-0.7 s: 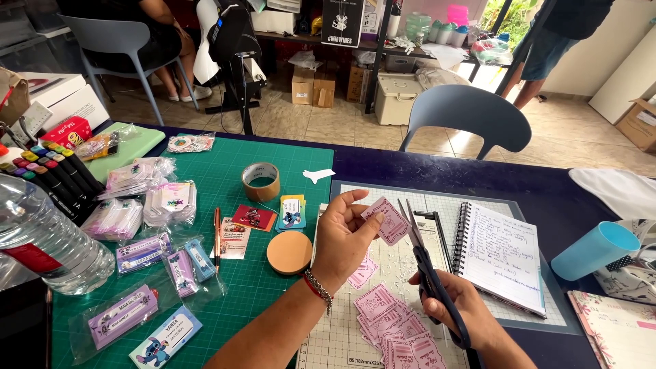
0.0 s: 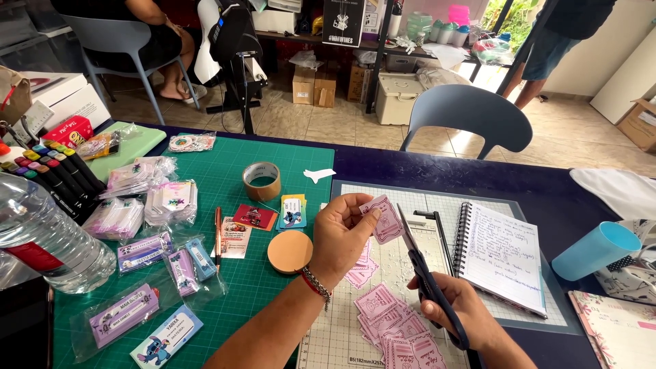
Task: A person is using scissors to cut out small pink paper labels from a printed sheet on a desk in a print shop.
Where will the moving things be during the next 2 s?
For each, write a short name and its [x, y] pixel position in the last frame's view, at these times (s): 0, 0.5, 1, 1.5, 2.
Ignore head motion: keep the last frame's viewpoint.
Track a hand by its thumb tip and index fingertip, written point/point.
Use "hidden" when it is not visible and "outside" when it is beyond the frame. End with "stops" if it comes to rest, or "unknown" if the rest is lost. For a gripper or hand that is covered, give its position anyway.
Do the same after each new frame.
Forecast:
pink paper label: [383, 219] [401, 241] [407, 250] stops
left hand: [378, 213]/[374, 202] [398, 232]/[396, 219] [405, 240]/[403, 227] stops
right hand: [420, 302]/[410, 294] [429, 301]/[407, 280] [430, 300]/[417, 294] [428, 300]/[424, 302] [429, 299]/[415, 291]

